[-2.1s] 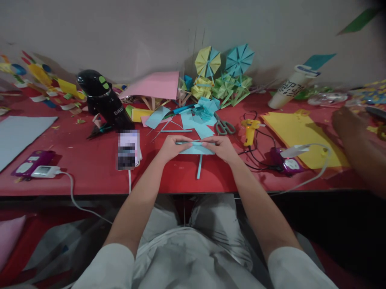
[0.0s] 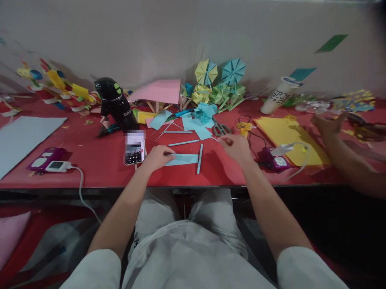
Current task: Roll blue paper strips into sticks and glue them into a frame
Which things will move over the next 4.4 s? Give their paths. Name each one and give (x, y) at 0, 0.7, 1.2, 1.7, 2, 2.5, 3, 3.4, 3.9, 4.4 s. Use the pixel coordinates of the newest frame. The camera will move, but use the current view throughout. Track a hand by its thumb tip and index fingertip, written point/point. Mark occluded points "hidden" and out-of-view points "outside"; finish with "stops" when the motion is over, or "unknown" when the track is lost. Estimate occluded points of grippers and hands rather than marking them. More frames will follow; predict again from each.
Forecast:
light blue paper strip: (182, 159) (181, 158) (186, 155) (192, 154) stops
left hand: (175, 156)/(176, 155) (178, 156)/(179, 153) (186, 150)/(184, 149) (189, 149)/(188, 148) (189, 148)/(188, 148) (189, 149)/(187, 147) (186, 146)/(184, 145) (187, 147)/(185, 145) (187, 148)/(186, 147) (189, 150)/(188, 147)
right hand: (217, 139)/(217, 138) (183, 155)/(181, 157) (189, 149)/(188, 151) (199, 149)/(198, 148) stops

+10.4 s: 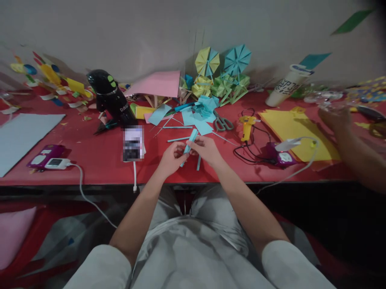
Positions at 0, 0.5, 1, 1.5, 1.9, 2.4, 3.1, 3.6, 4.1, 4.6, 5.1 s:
light blue paper strip: (189, 146) (186, 155) (196, 152) (213, 150) (211, 149) stops
left hand: (189, 155)/(186, 148) (187, 166)/(182, 146) (190, 165)/(187, 143) (216, 159)/(215, 137) (213, 158)/(213, 135) (213, 158)/(213, 138) (212, 158)/(213, 138) (212, 158)/(213, 139) (210, 157)/(212, 138) stops
right hand: (185, 142)/(189, 144) (179, 152)/(183, 151) (189, 149)/(194, 148) (208, 147)/(208, 142) (206, 145)/(206, 141) (206, 145)/(206, 140) (212, 146)/(207, 140) (211, 148)/(206, 140) (211, 150)/(205, 139) (210, 150)/(206, 144) (210, 150)/(207, 144)

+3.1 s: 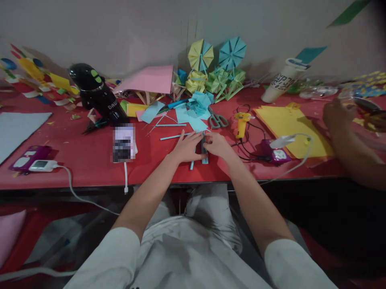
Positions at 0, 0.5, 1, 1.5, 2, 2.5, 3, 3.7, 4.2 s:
right hand: (206, 145)/(201, 139) (205, 146)/(200, 138) (205, 149)/(199, 138) (204, 149)/(199, 143) (204, 148)/(201, 142) (204, 150)/(198, 150) (205, 153)/(199, 148) (208, 154)/(198, 148) (208, 155)/(199, 149)

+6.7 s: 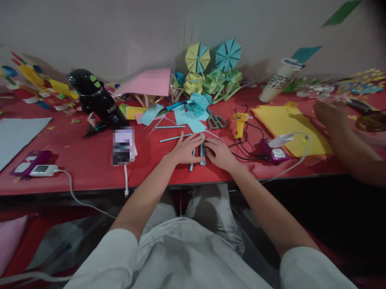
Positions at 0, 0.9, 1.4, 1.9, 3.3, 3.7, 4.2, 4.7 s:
yellow hot glue gun: (241, 123) (241, 123) (241, 123) (241, 121) (221, 134) (221, 135) (222, 139) (223, 146)
right hand: (207, 150)/(200, 145) (207, 150)/(198, 144) (210, 147)/(204, 145) (232, 126)/(239, 126) (214, 142)/(215, 135) (213, 143)/(214, 137) (214, 148)/(214, 142) (215, 154)/(215, 148)

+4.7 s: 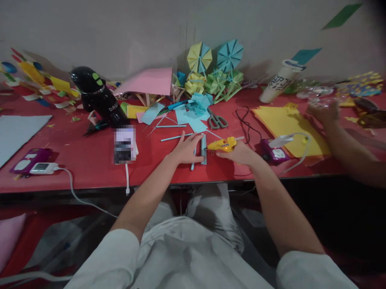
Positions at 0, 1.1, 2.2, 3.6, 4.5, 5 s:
yellow hot glue gun: (224, 145) (227, 152) (226, 160) (225, 152) (226, 150) hidden
right hand: (216, 153)/(216, 148) (219, 161)/(216, 154) (219, 170)/(217, 163) (217, 160)/(215, 154) (218, 159)/(215, 153) unknown

